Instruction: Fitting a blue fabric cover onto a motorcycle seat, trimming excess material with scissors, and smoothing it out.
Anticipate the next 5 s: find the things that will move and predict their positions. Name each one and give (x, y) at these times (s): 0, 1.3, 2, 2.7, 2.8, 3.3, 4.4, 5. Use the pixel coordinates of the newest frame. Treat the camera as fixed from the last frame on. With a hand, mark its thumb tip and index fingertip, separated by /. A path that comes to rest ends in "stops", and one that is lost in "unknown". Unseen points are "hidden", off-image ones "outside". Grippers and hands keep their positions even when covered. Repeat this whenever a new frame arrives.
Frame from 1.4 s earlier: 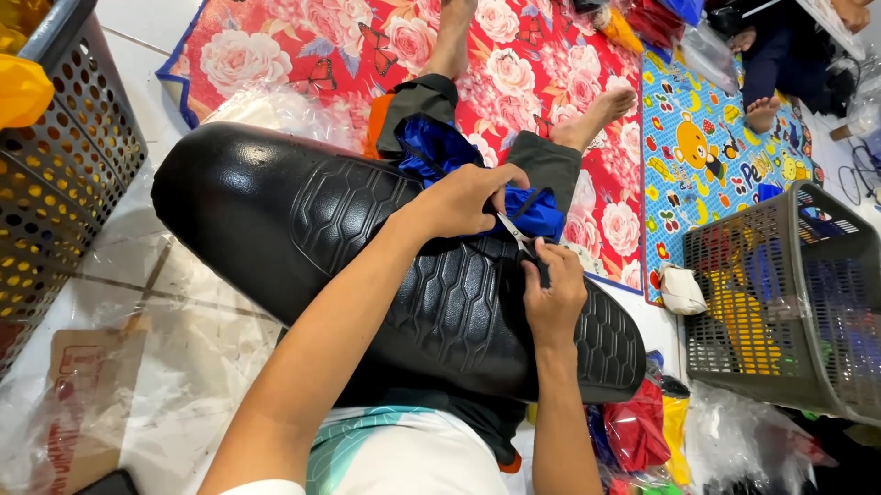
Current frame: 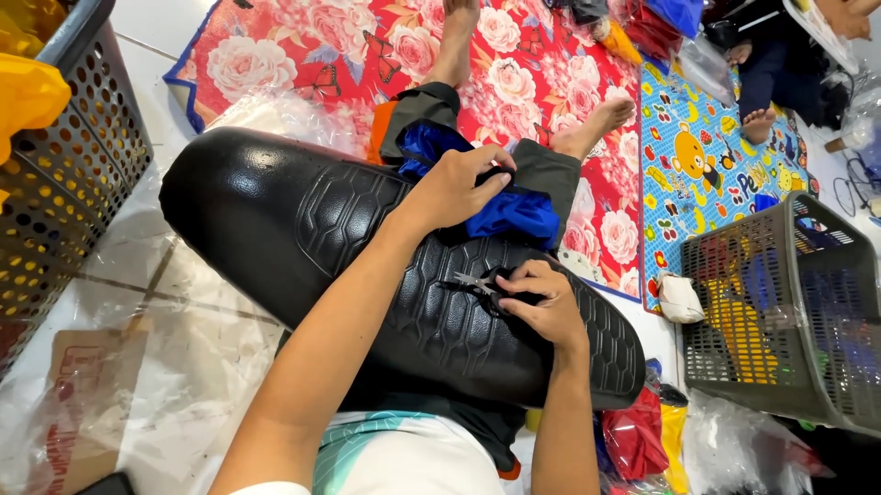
blue fabric seat cover: (489, 193) (474, 191) (496, 204) (528, 211) (531, 211) (534, 216) (538, 240) (534, 248)
left hand: (503, 181)/(512, 169) (510, 197)/(530, 190) (511, 227)/(505, 221) (509, 174)/(493, 187) (507, 170)/(492, 183) (506, 181)/(498, 187) (524, 191)/(506, 180) (527, 238)/(524, 221)
right hand: (495, 301)/(498, 285) (525, 230)/(528, 233) (560, 231)/(549, 236) (624, 237)/(607, 246) (632, 240)/(616, 244) (609, 232)/(622, 234) (630, 273)/(621, 282) (535, 246)/(549, 218)

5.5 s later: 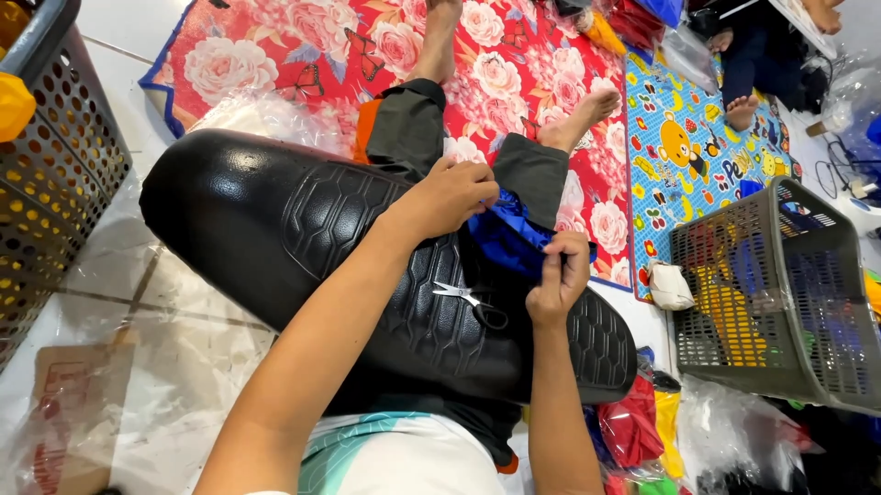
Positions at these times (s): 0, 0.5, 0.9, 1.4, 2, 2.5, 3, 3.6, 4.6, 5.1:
blue fabric seat cover: (509, 237) (527, 250) (521, 252) (522, 253) (521, 255) (510, 250) (509, 246) (508, 246) (515, 239) (515, 242)
left hand: (480, 209)/(482, 202) (498, 214)/(503, 210) (512, 229)/(524, 226) (500, 261)/(536, 224) (508, 254)/(533, 217) (506, 256)/(529, 217) (501, 260)/(528, 226) (501, 246)/(528, 221) (514, 219)/(505, 225) (510, 215)/(497, 219)
right hand: (555, 248)/(543, 253) (588, 266)/(584, 277) (624, 261)/(617, 272) (618, 258)/(617, 262) (614, 255)/(626, 252) (545, 255)/(561, 223) (547, 233)/(553, 233) (551, 231)/(561, 234) (573, 232)/(566, 236) (578, 237)/(565, 241)

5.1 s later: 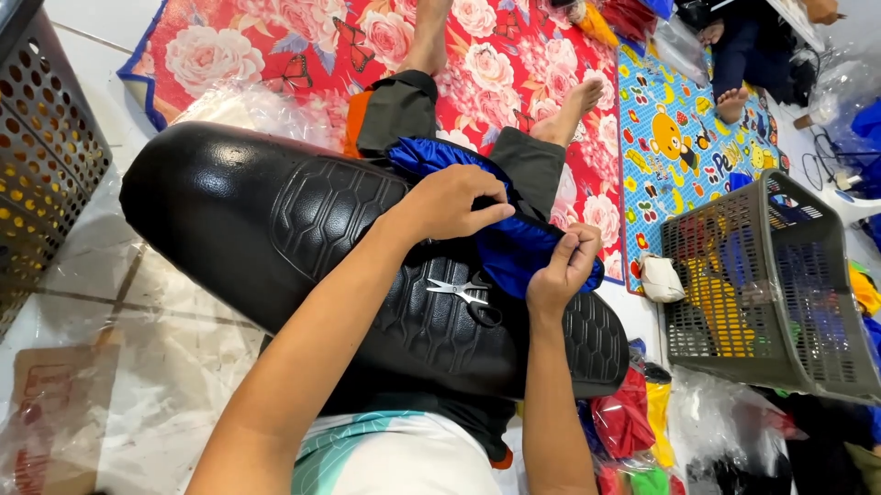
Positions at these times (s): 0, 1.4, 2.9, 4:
blue fabric seat cover: (509, 237) (531, 272) (577, 164) (548, 254)
left hand: (505, 209)/(492, 214) (453, 191)/(452, 181) (449, 196)/(465, 182) (440, 221)/(453, 221)
right hand: (572, 232)/(559, 236) (586, 359)/(596, 346) (682, 285)/(695, 278) (611, 402)/(621, 394)

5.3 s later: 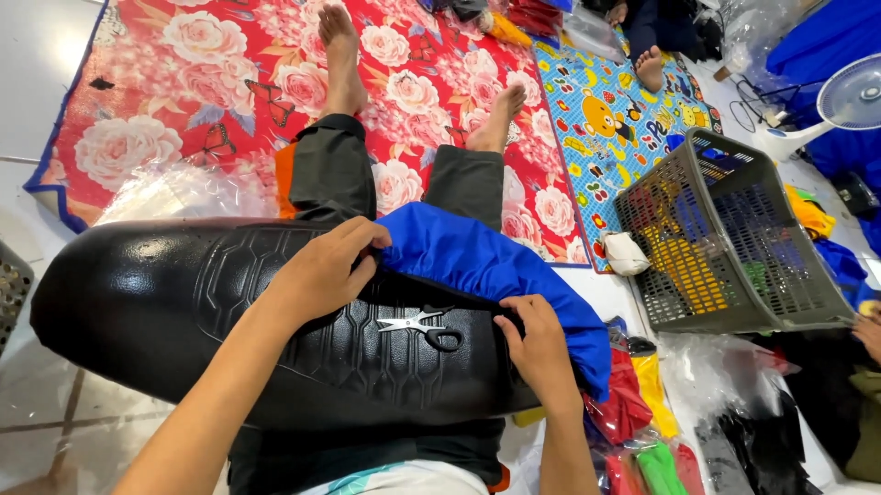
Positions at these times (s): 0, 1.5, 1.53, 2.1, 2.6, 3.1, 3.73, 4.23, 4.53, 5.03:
blue fabric seat cover: (496, 268) (480, 303) (476, 302) (404, 304) (425, 286) (449, 281) (460, 299) (445, 291) (433, 297) (427, 290)
left hand: (368, 260)/(387, 244) (350, 247)/(350, 226) (345, 251)/(343, 226) (204, 243)/(216, 216) (239, 233)/(257, 180) (310, 197)/(327, 139) (288, 202)/(274, 179) (258, 238)/(236, 197) (225, 258)/(212, 221) (231, 278)/(210, 228)
right hand: (497, 319)/(501, 304) (491, 398)/(486, 394) (488, 398)/(483, 395) (462, 397)/(461, 395) (423, 433)/(421, 414) (424, 355)/(418, 322) unknown

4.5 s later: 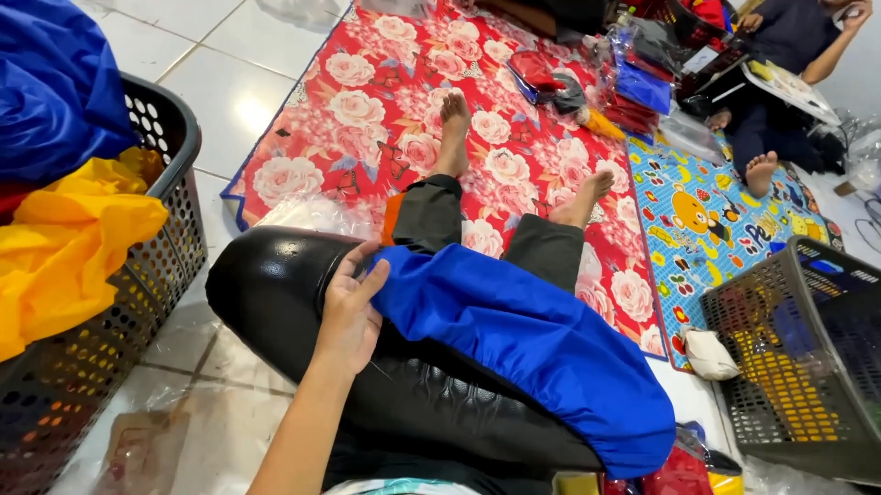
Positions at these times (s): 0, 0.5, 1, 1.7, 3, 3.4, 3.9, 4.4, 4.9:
blue fabric seat cover: (530, 337) (520, 335) (513, 350) (517, 355) hidden (527, 356) (539, 367) (524, 352) (540, 375)
yellow sponge: (575, 485) (575, 485) (575, 485) (575, 485) hidden outside (389, 281) (709, 432) (446, 310)
left hand: (384, 269)/(378, 243) (382, 285)/(373, 248) (372, 290)/(364, 256) (367, 314)/(358, 278) unknown

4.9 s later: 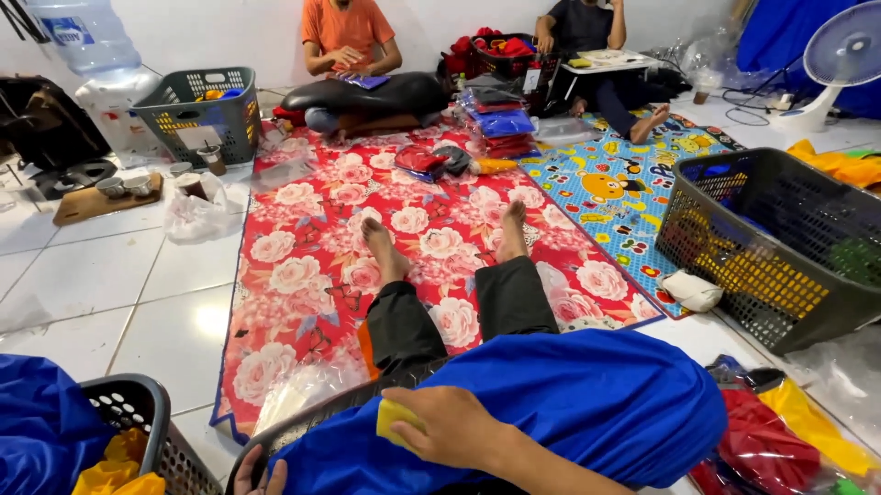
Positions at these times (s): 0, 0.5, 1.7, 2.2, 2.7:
blue fabric seat cover: (530, 406) (488, 421) (409, 453) (379, 475) (472, 415)
yellow sponge: (398, 419) (638, 341) hidden hidden (714, 305)
left hand: (277, 465)/(261, 452) (287, 463)/(253, 455) (268, 492)/(245, 476) outside/(230, 494) (258, 486)/(232, 480)
right hand: (408, 424)/(398, 392) (650, 335)/(650, 331) unknown

